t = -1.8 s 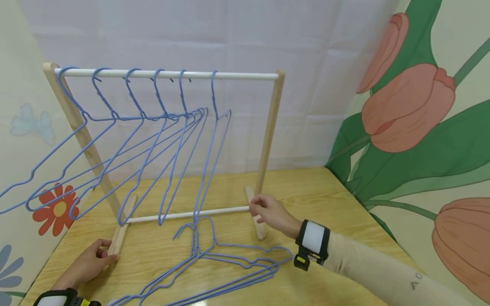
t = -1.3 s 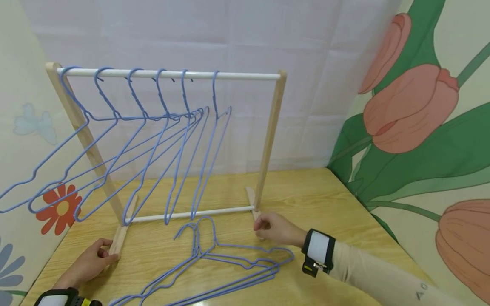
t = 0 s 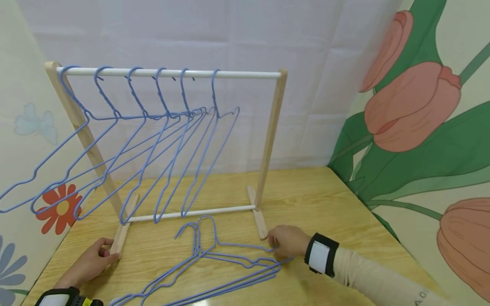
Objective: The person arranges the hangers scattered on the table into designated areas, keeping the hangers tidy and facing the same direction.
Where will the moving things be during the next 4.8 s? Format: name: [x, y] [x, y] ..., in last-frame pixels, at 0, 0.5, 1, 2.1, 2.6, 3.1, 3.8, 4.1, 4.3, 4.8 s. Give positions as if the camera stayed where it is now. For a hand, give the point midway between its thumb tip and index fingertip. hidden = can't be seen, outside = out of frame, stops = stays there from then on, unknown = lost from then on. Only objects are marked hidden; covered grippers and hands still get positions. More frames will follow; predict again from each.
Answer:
blue wire hanger: [217, 258] [218, 258] [218, 258] [223, 255] [222, 253] [222, 254] [224, 261] [225, 262] [226, 259] [227, 248]

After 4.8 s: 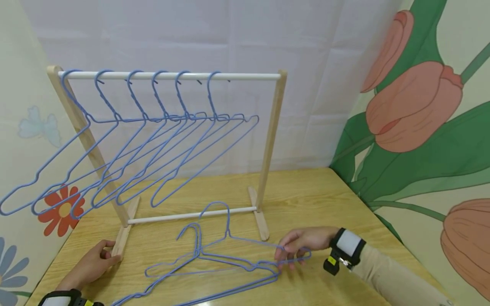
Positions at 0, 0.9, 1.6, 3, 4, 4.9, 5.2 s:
blue wire hanger: [228, 250] [239, 208] [258, 188] [261, 144] [252, 143] [238, 146] [238, 146]
right hand: [291, 257] [292, 244] [284, 230] [264, 189] [258, 184] [275, 178] [273, 187]

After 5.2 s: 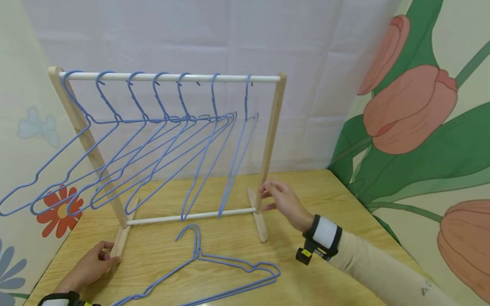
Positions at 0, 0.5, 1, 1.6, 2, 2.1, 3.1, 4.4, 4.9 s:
right hand: [273, 188] [267, 213] [265, 232] [267, 253] [266, 264] [266, 267] [263, 271] [261, 257] [262, 259]

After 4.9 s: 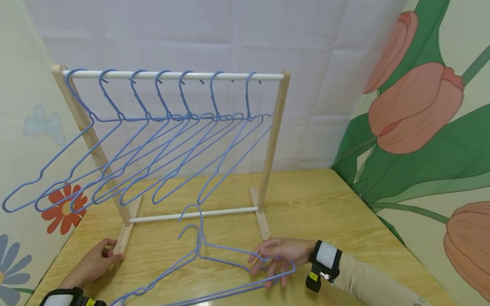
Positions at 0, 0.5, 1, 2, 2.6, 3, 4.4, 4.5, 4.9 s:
blue wire hanger: [204, 263] [204, 266] [205, 257] [227, 221] [235, 216] [246, 212] [258, 201] [256, 199] [248, 190]
right hand: [265, 258] [267, 262] [266, 257] [272, 254] [270, 257] [268, 255] [257, 232] [255, 230] [242, 219]

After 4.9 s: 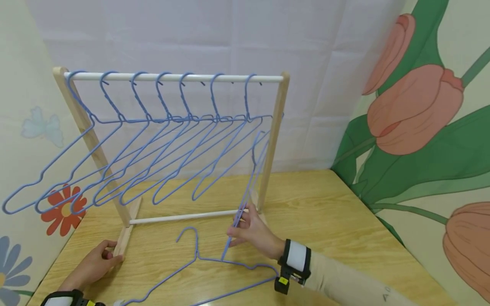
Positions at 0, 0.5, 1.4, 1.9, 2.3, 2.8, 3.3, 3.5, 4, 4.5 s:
blue wire hanger: [248, 191] [250, 176] [256, 154] [255, 153] [258, 150] [256, 146] [255, 151] stops
right hand: [242, 220] [242, 206] [255, 187] [256, 184] [259, 180] [257, 176] [257, 180] [260, 181] [262, 178] [266, 188]

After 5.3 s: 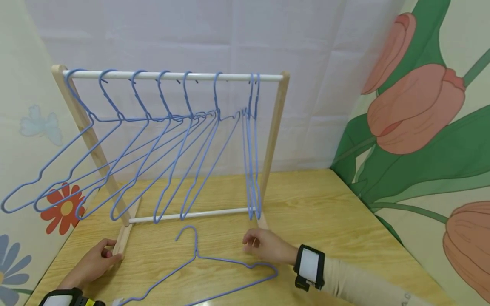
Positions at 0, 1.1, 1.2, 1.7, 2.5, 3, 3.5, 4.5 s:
blue wire hanger: [198, 275] [198, 275] [199, 276] [202, 275] [204, 277] [203, 274] [199, 269] [201, 258]
right hand: [253, 248] [256, 269] [257, 270] [261, 274] [257, 276] [255, 265] [254, 262] [258, 257]

